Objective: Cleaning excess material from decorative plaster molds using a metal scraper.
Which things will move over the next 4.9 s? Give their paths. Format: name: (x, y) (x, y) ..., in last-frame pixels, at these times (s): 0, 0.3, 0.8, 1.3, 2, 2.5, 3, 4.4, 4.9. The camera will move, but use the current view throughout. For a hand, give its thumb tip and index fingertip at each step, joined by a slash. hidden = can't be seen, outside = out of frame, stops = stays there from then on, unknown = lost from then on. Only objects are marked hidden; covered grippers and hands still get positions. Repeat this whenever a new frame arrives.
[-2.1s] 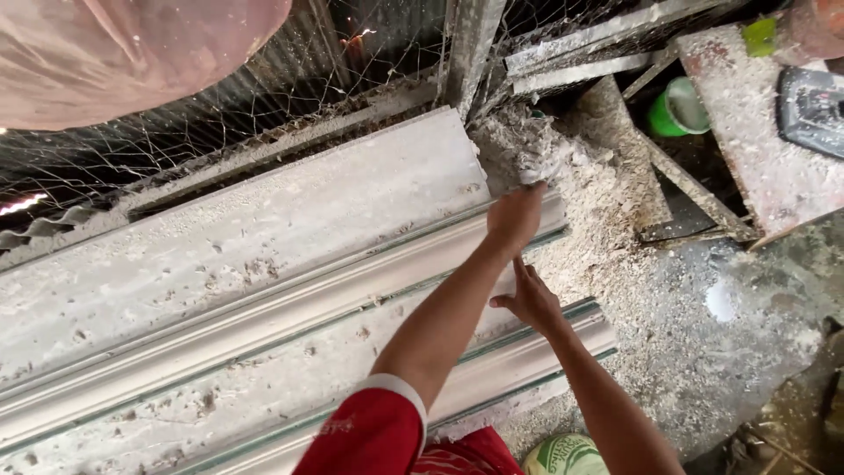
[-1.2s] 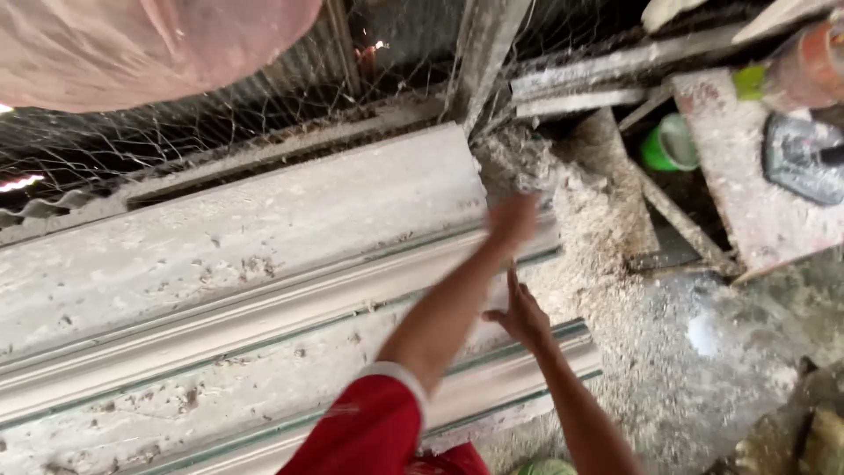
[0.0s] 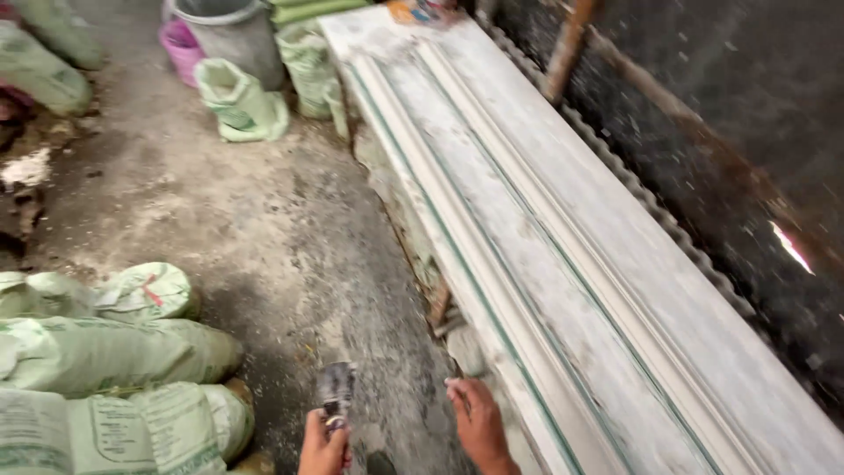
metal scraper with purple handle: (336, 406) (266, 344) (325, 184) (391, 99) (458, 71) (459, 73) (458, 65) (452, 58) (435, 40)
left hand: (348, 430)/(338, 422) (277, 345)/(278, 360) (324, 180)/(338, 200) (391, 95)/(378, 105) (450, 65)/(456, 64) (449, 81)/(454, 84) (449, 71)/(455, 72) (426, 57)/(433, 60) (432, 26)/(434, 44)
right hand: (455, 392)/(449, 386) (373, 324)/(369, 323) (368, 176)/(368, 183) (406, 108)/(409, 120) (454, 74)/(462, 79) (459, 56)/(462, 66) (459, 52)/(461, 62) (451, 57)/(450, 68) (426, 47)/(436, 45)

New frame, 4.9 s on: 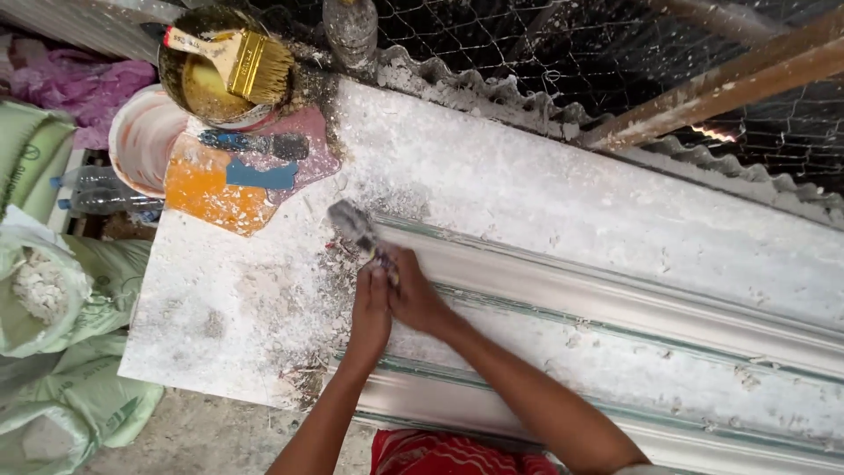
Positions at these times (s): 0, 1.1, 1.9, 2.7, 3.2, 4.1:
metal scraper with purple handle: (369, 244) (508, 257) (578, 281) (566, 272) (619, 296) (709, 298)
left hand: (382, 270)/(388, 261) (473, 269)/(505, 261) (551, 289)/(574, 290) (536, 282)/(553, 275) (589, 294)/(614, 303) (693, 302)/(705, 293)
right hand: (383, 281)/(381, 249) (633, 354)/(677, 359) (632, 364)/(688, 359) (632, 362)/(686, 355) (638, 360)/(689, 357) (623, 360)/(673, 354)

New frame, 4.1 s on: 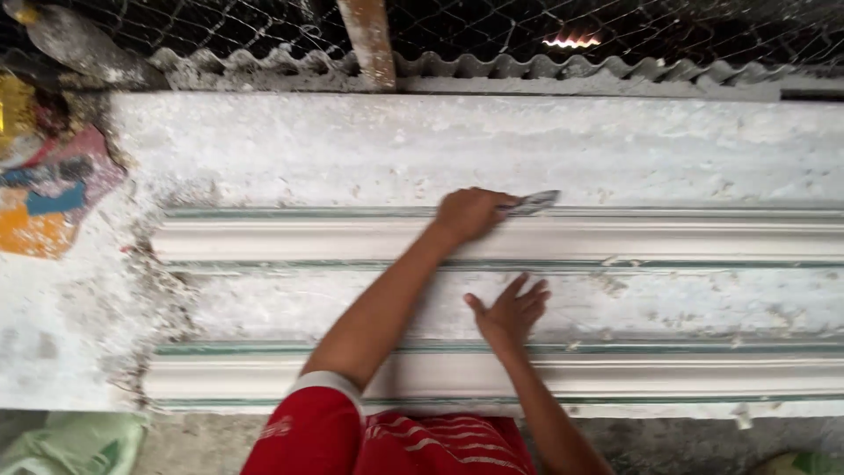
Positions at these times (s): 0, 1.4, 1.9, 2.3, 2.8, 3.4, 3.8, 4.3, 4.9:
metal scraper with purple handle: (518, 206) (408, 214) (391, 208) (608, 216) (483, 225) (456, 210) (681, 209) (572, 225) (733, 222)
left hand: (502, 214)/(516, 202) (381, 224)/(399, 215) (368, 220)/(376, 209) (577, 241)/(604, 219) (441, 236)/(475, 233) (431, 224)/(446, 207) (663, 218)/(676, 204) (535, 242)/(567, 230) (713, 245)/(729, 229)
right hand: (468, 294)/(525, 276) (635, 296)/(689, 273) (634, 295)/(689, 274) (634, 299)/(691, 276) (636, 298)/(689, 276) (635, 300)/(690, 275) (628, 301)/(680, 277) (805, 295)/outside (797, 294)/outside

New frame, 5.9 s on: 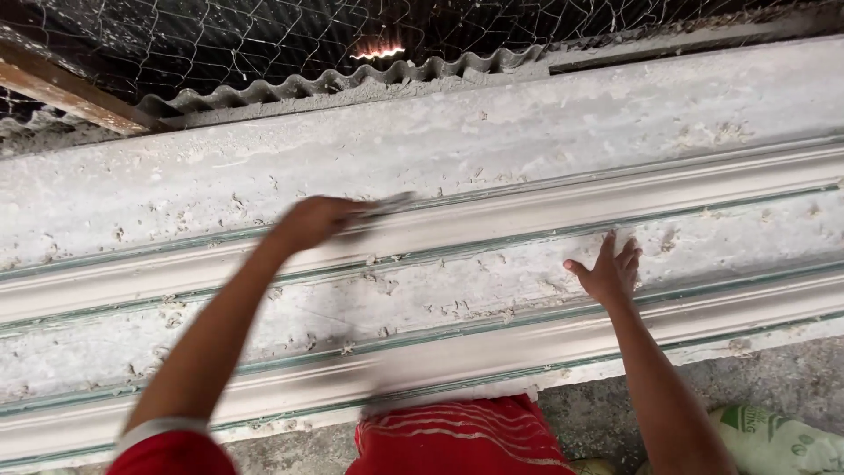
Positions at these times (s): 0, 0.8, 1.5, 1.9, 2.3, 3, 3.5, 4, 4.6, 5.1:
metal scraper with purple handle: (371, 210) (616, 177) (410, 221) (550, 195) (530, 197) (503, 183) (729, 152) (650, 160) (618, 181) (751, 160)
left hand: (345, 225)/(371, 203) (595, 193)/(612, 179) (364, 239)/(400, 230) (515, 211)/(552, 201) (492, 209)/(528, 207) (489, 198)/(495, 181) (715, 163)/(722, 153) (642, 169)/(638, 159) (584, 191)/(621, 185) (724, 178)/(758, 163)
right hand: (565, 258)/(613, 233) (611, 261)/(632, 239) (676, 244)/(732, 211) (676, 242)/(739, 210) (676, 244)/(736, 211) (680, 239)/(737, 211) (681, 254)/(721, 215) (831, 217)/outside (827, 190)/outside (814, 192)/outside

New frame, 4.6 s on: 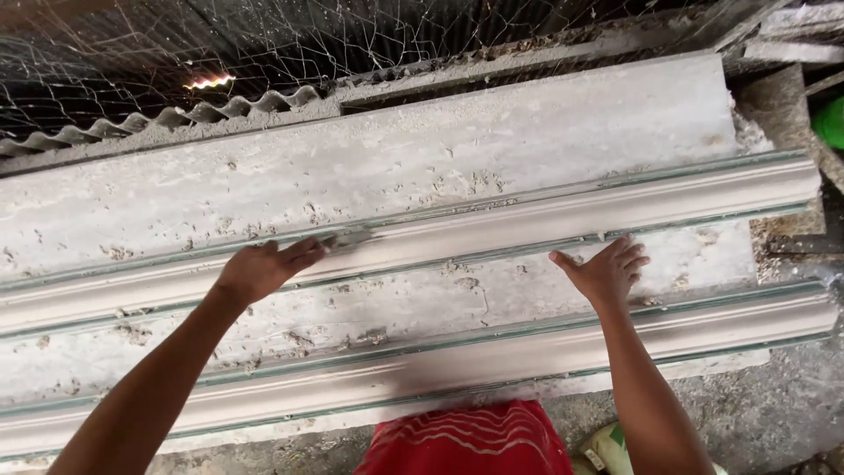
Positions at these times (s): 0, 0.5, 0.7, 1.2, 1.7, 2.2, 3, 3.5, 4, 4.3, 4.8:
metal scraper with purple handle: (326, 244) (486, 215) (348, 228) (576, 183) (435, 225) (539, 200) (590, 193) (569, 179) (628, 173) (713, 159) (677, 172)
left hand: (285, 256)/(320, 250) (463, 233)/(491, 218) (338, 241)/(355, 220) (562, 195)/(580, 177) (397, 239)/(436, 230) (524, 211)/(543, 194) (589, 202)/(588, 185) (558, 192)/(558, 175) (619, 183)/(616, 171) (703, 167)/(708, 156) (664, 192)/(661, 167)
right hand: (551, 250)/(629, 238) (548, 249)/(627, 240) (550, 247)/(626, 240) (554, 247)/(630, 238) (550, 251)/(615, 241) (659, 243)/(679, 232) (699, 230)/(765, 221) (701, 225)/(766, 218) (694, 227)/(758, 220) (689, 228)/(755, 219) (688, 230)/(744, 220)

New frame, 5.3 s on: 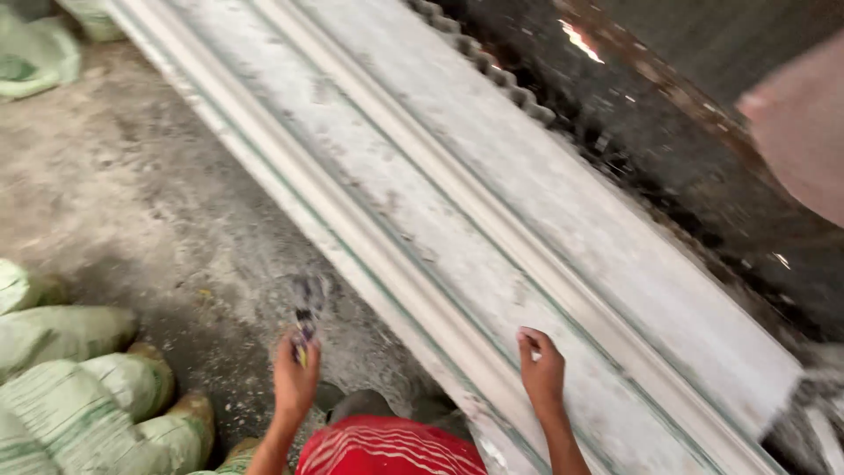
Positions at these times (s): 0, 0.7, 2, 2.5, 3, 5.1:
metal scraper with purple handle: (305, 321) outside outside outside outside outside
left hand: (314, 344)/(298, 329) (95, 323)/(94, 312) outside outside outside outside
right hand: (522, 339)/(522, 332) (153, 262)/(161, 259) outside outside outside outside

